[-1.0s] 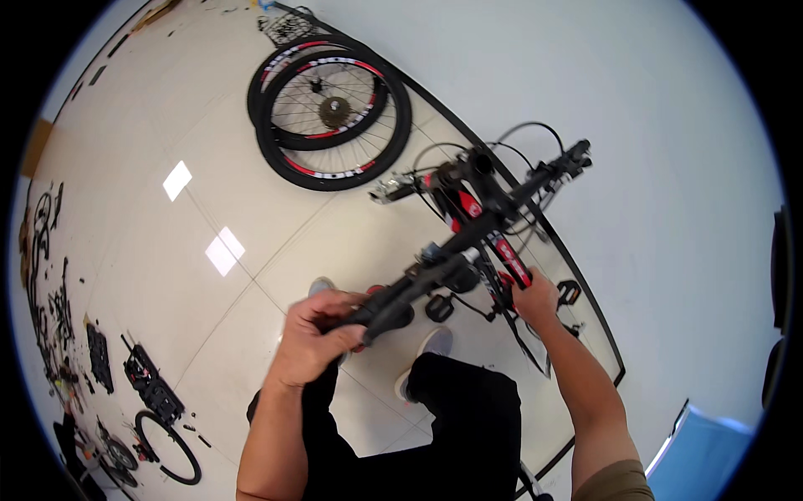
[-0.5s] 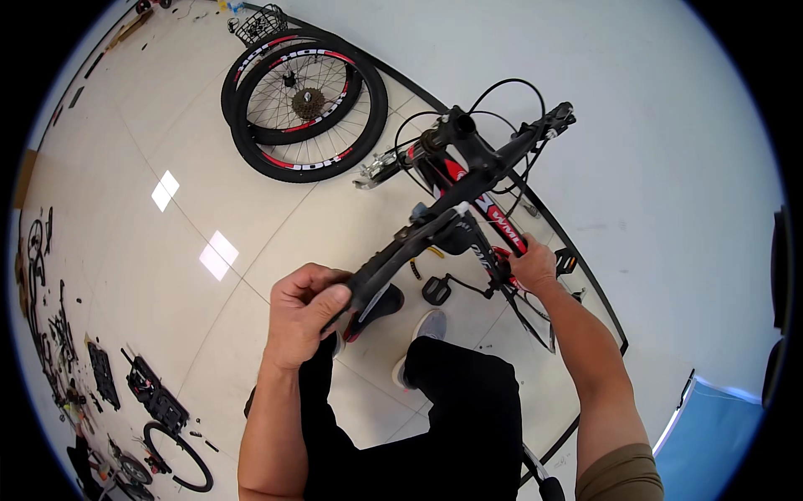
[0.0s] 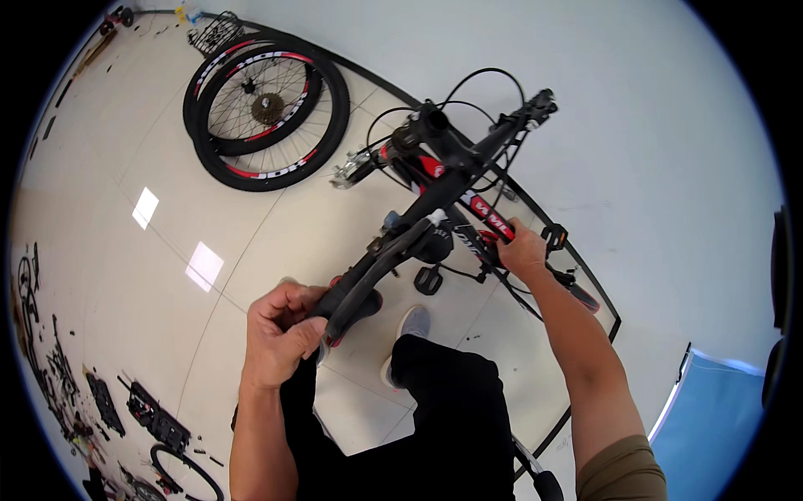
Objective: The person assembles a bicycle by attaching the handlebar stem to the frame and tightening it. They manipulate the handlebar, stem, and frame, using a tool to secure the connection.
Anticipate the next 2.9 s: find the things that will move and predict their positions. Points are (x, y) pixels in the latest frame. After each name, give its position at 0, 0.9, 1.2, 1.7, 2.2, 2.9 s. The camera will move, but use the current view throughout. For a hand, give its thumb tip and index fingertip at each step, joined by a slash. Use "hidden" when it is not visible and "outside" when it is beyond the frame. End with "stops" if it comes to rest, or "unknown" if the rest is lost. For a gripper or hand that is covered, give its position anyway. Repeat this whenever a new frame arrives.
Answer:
black and red bicycle frame with handlebar: (459, 190) (462, 188) (461, 188) (463, 191) (481, 198) (455, 186)
left hand: (325, 319)/(320, 301) (330, 301)/(328, 287) (327, 314)/(316, 260) (312, 310)/(311, 281) (342, 299)/(340, 280) (324, 265)/(309, 237)
right hand: (500, 240)/(508, 227) (497, 237)/(507, 226) (490, 237)/(503, 226) (488, 235)/(495, 227) (515, 330)/(519, 308) (536, 441)/(539, 428)

